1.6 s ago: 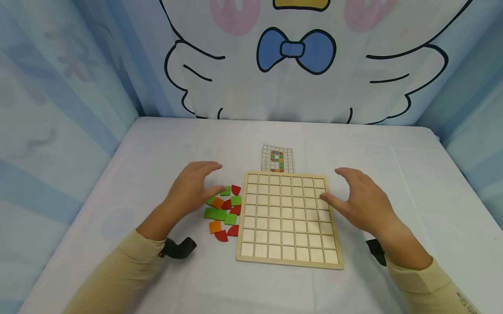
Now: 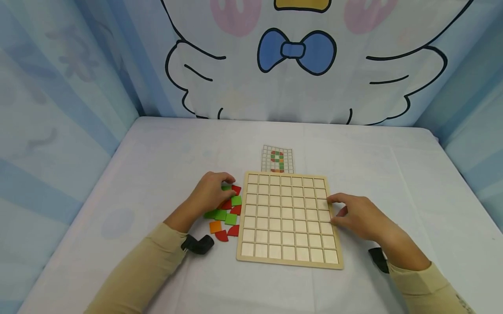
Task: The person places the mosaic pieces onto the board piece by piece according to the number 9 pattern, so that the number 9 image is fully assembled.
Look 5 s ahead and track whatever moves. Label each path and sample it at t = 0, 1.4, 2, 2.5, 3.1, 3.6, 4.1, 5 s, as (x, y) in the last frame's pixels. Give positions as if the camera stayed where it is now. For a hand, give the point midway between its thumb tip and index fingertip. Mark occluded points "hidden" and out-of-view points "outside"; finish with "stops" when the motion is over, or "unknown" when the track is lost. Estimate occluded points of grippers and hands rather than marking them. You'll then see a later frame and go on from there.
red quarter-circle mosaic piece: (236, 189) (237, 186) (236, 185) (237, 184) (237, 183) (237, 184) (246, 183) (260, 188)
left hand: (237, 187) (243, 184) (244, 183) (239, 181) (240, 182) (240, 182) (249, 182) (263, 187)

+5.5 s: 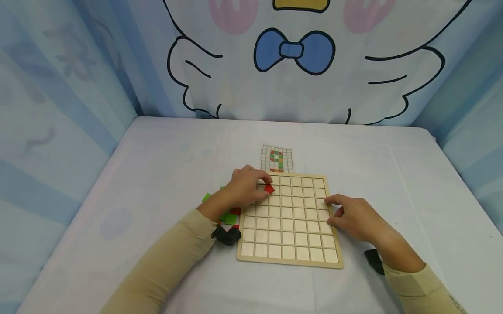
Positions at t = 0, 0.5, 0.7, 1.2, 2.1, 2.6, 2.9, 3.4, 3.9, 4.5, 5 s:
left hand: (271, 188) (274, 189) (275, 188) (276, 188) (277, 188) (277, 188) (274, 187) (258, 186) (246, 188) (232, 189) (230, 188)

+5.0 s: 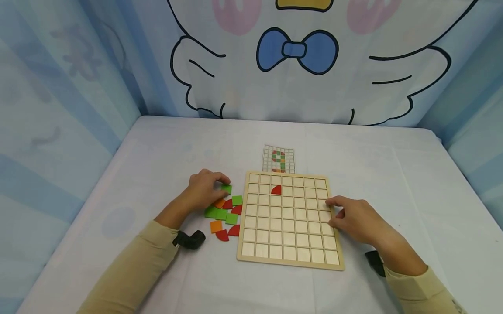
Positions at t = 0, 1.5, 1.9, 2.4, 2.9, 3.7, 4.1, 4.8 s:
green square mosaic piece: (226, 188) (232, 188) (241, 187) (248, 187) (255, 188) (263, 188) (268, 187) (276, 189)
left hand: (231, 188) (237, 187) (246, 186) (253, 186) (259, 187) (267, 186) (273, 187) (282, 188)

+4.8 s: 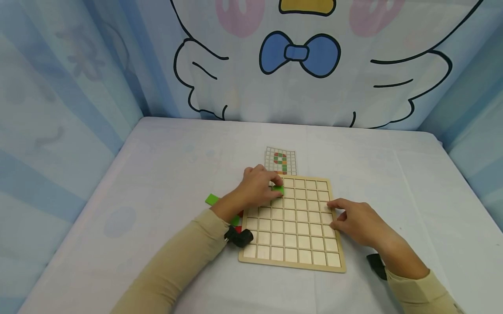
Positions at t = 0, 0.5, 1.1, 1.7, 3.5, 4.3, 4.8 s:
green square mosaic piece: (278, 190) (283, 191) (288, 191) stops
left hand: (284, 190) (287, 189) (291, 190) (294, 190) (293, 190) (293, 191) (284, 190)

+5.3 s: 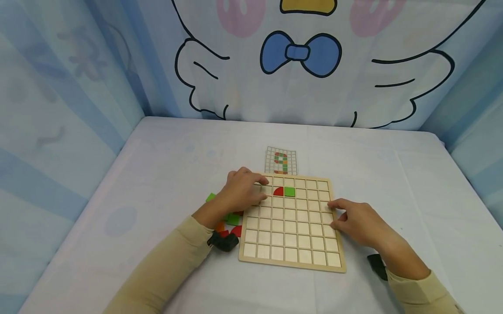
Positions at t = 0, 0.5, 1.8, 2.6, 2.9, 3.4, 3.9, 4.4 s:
red quarter-circle mosaic piece: hidden hidden hidden hidden (229, 203) (231, 200) (231, 196) (231, 192)
left hand: (269, 190) (250, 190) (243, 198) (236, 200) (234, 202) (234, 200) (235, 196) (236, 192)

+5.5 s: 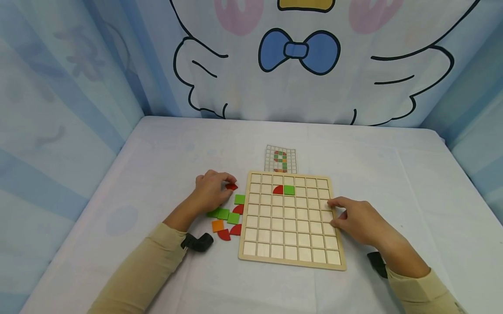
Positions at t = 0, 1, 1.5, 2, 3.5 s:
red quarter-circle mosaic piece: (232, 187) (231, 187) (232, 187) (235, 185) (257, 188)
left hand: (236, 186) (233, 184) (233, 185) (236, 184) (257, 187)

